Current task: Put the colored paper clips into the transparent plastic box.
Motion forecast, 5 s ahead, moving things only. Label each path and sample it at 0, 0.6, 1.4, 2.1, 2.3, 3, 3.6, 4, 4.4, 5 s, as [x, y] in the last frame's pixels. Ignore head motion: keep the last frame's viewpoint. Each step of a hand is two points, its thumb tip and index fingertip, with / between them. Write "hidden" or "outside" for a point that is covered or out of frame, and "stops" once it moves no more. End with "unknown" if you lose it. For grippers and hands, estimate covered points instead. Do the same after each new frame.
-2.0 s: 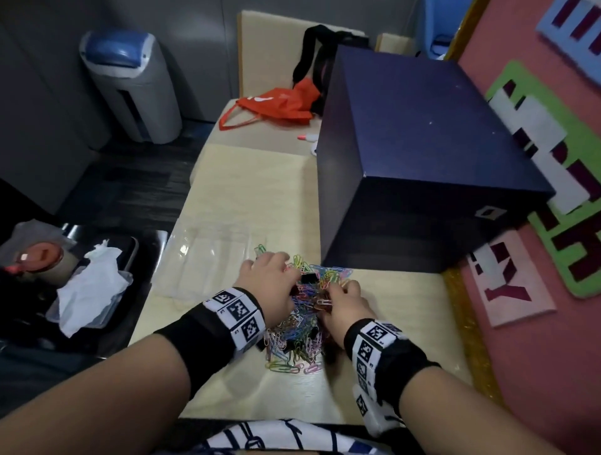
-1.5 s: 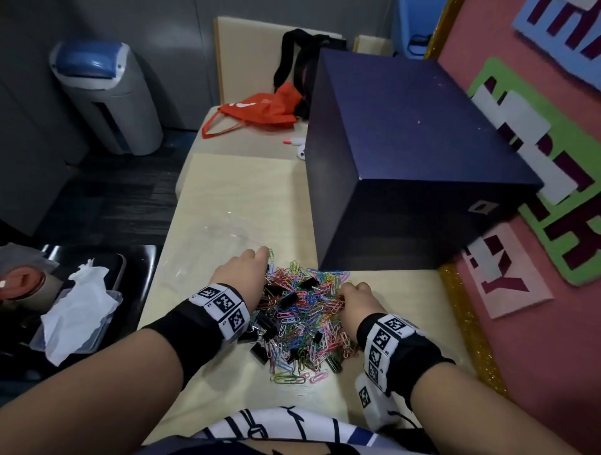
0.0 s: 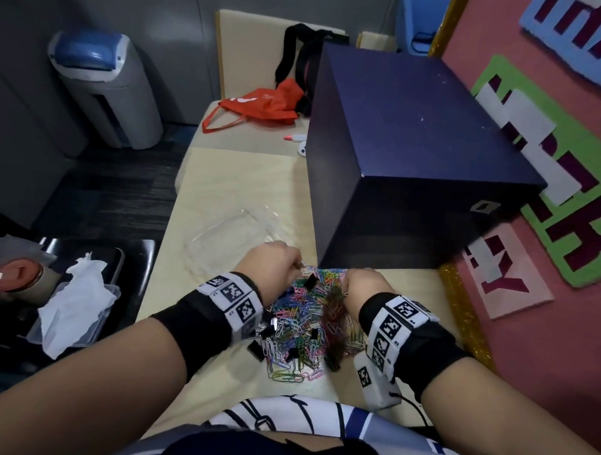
bunch of colored paper clips: [306, 324] [299, 320] [299, 320] [299, 320] [299, 320] [309, 323] [293, 322] [288, 320] [288, 320] [307, 329]
left hand: [303, 266]/[300, 260] [234, 260]/[238, 251] [246, 244]/[240, 236] [218, 311]/[226, 307] [225, 311]/[228, 311] [296, 303]/[300, 296] [299, 270]/[293, 254] [244, 244]/[238, 241] [249, 262]/[255, 259] [295, 319]/[304, 312]
right hand: [350, 293]/[347, 281] [274, 247]/[273, 243] [309, 282]/[302, 263] [344, 288]/[327, 280] [354, 291]/[343, 275] [341, 309]/[328, 295] [317, 285]/[312, 278] [261, 243]/[267, 226] [312, 283]/[284, 253] [338, 310]/[329, 308]

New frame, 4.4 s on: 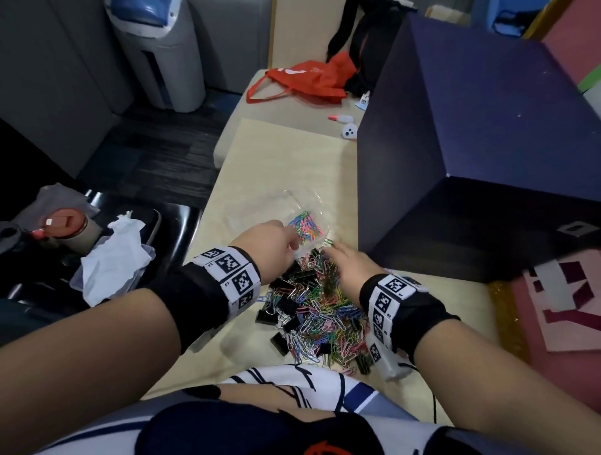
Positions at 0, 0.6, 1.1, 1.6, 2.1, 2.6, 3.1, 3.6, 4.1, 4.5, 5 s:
bunch of colored paper clips: [324, 314] [342, 326] [352, 328] [360, 324] [346, 329] [324, 318] [324, 318] [340, 333] [370, 335] [380, 338] [407, 346]
left hand: [291, 248]/[296, 245] [331, 314]/[340, 308] [341, 324]/[339, 309] [338, 307]/[345, 292] [343, 290]/[338, 285] [291, 235]/[287, 231] [287, 236]/[291, 227] [330, 303]/[335, 297] [334, 353]/[332, 336] [342, 333]/[337, 325] [365, 275]/[342, 275]
right hand: [352, 279]/[324, 242] [377, 313]/[366, 308] [367, 319]/[363, 310] [360, 337]/[365, 280] [387, 310]/[369, 294] [328, 253]/[323, 241] [334, 243]/[327, 242] [373, 319]/[350, 299] [360, 378]/[365, 351] [370, 347]/[373, 334] [421, 284]/[425, 278]

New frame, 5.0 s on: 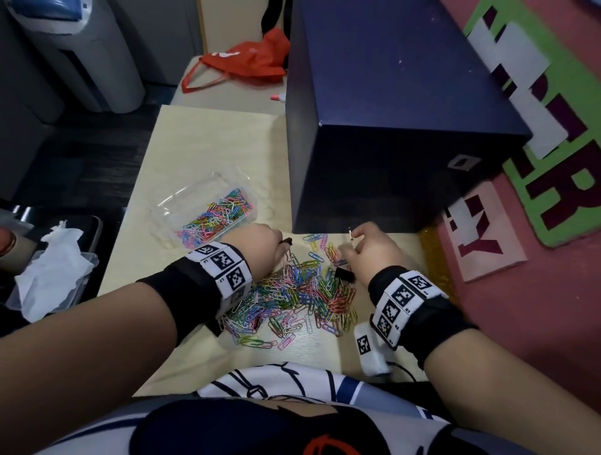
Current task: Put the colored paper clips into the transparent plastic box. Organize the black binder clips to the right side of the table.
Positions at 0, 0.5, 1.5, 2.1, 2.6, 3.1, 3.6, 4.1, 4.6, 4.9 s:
bunch of colored paper clips: [296, 296] [296, 296] [296, 296] [296, 296] [302, 297] [280, 298] [267, 297] stops
black binder clip: [345, 275] [342, 264] [356, 240] stops
black binder clip: [286, 242] [279, 225] [279, 225] [279, 225] [279, 225] [279, 225] [279, 225] [281, 228] [282, 231] [283, 232]
left hand: [290, 240]/[272, 245] [293, 279]/[297, 264] [266, 276]/[290, 267] [266, 277]/[288, 267] [266, 277]/[288, 266] [279, 267]/[284, 252] [234, 224]/[237, 210] [196, 218]/[208, 206] [221, 239]/[227, 225] [224, 243]/[228, 225]
right hand: [347, 241]/[352, 235] [339, 265]/[342, 259] [359, 276]/[356, 255] [384, 287]/[390, 269] [318, 310]/[349, 276] [311, 283]/[304, 272] [284, 261]/[285, 248] [213, 207]/[224, 199] [273, 226]/[268, 220] [283, 263]/[270, 241]

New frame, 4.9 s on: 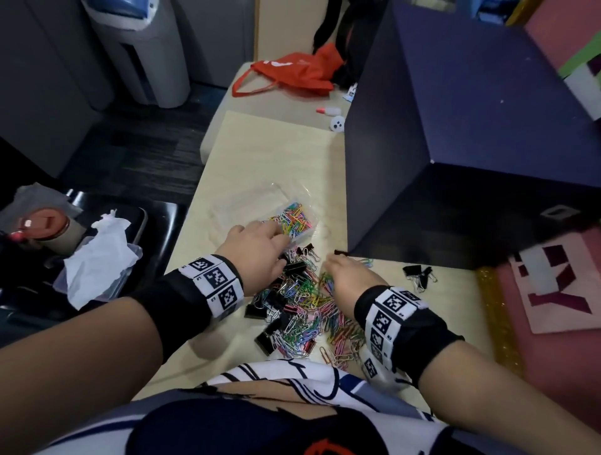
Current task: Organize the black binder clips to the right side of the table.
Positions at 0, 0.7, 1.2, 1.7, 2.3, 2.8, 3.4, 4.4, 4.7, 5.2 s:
bunch of colored paper clips: [315, 314] [315, 314] [339, 324] [332, 323] [338, 327] [327, 325] [314, 308] stops
black binder clip: [340, 253] [341, 274] [341, 274] [367, 276] [399, 279] stops
left hand: [287, 260]/[290, 240] [311, 335]/[325, 295] [318, 308]/[319, 296] [321, 302]/[318, 289] [332, 289]/[332, 274] [324, 280]/[323, 263] [275, 228]/[273, 219] [253, 241]/[256, 236] [267, 245]/[266, 234] [265, 247]/[263, 242]
right hand: [340, 286]/[325, 260] [385, 297]/[363, 261] [369, 300]/[344, 273] [354, 293]/[346, 289] [345, 323]/[350, 277] [354, 301]/[341, 288] [320, 246]/[319, 246] [325, 249]/[319, 254] [316, 261]/[312, 265] [315, 265]/[312, 268]

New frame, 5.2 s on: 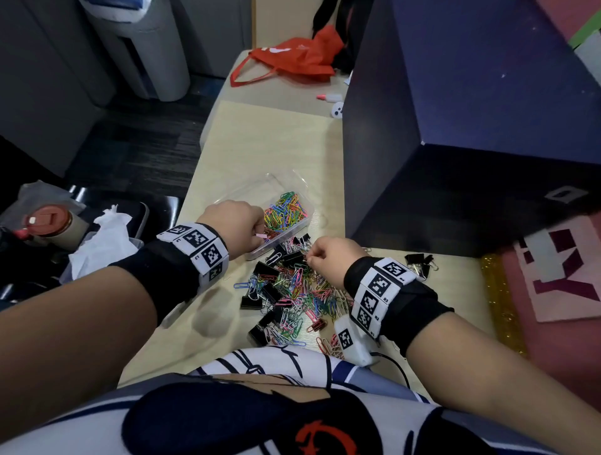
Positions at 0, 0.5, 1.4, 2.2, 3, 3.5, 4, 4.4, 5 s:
bunch of colored paper clips: [306, 298] [306, 298] [306, 298] [348, 318] [331, 305] [321, 313] stops
left hand: [260, 239]/[258, 233] [300, 239]/[298, 235] [322, 329]/[321, 312] [311, 316]/[316, 313] [319, 304]/[326, 295] [327, 296]/[340, 285] [326, 320]/[342, 287] [309, 277]/[315, 258] [274, 269]/[284, 262]
right hand: [311, 256]/[309, 259] [300, 255]/[299, 237] [399, 314]/[400, 296] [375, 345]/[389, 318] [369, 310]/[365, 290] [347, 290]/[339, 287] [390, 262]/[386, 244] [352, 279]/[339, 265] [335, 263]/[323, 250]

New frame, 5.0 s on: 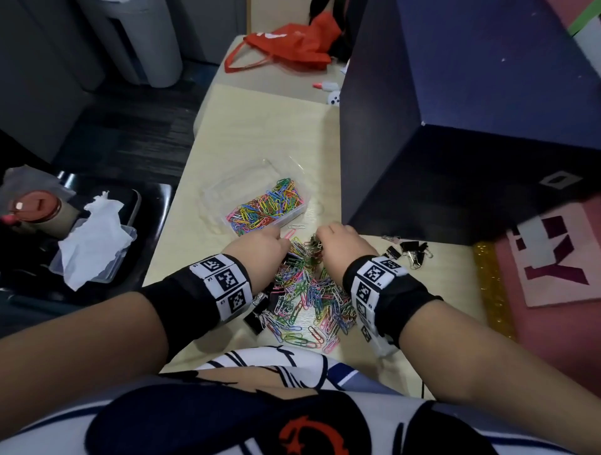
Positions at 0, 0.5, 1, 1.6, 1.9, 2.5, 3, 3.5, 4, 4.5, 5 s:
small black binder clip: hidden [327, 243] [327, 243] [390, 255] [392, 259] hidden hidden hidden hidden hidden hidden
left hand: [269, 255]/[280, 249] [274, 252]/[280, 245] [291, 245]/[309, 236] [373, 256]/[388, 235] [341, 248]/[348, 240] [312, 257]/[318, 256] [301, 255]/[312, 250] [280, 298]/[280, 279] [282, 306]/[272, 280] [268, 286]/[267, 271] [247, 296]/[247, 269]
right hand: [331, 250]/[319, 237] [339, 261]/[336, 246] [358, 258]/[355, 256] [418, 260]/[421, 256] [410, 255]/[410, 240] [367, 269]/[358, 261] [342, 260]/[330, 259] [316, 268]/[317, 255] [348, 255]/[347, 248] [325, 269]/[320, 258] [280, 290]/[281, 272]

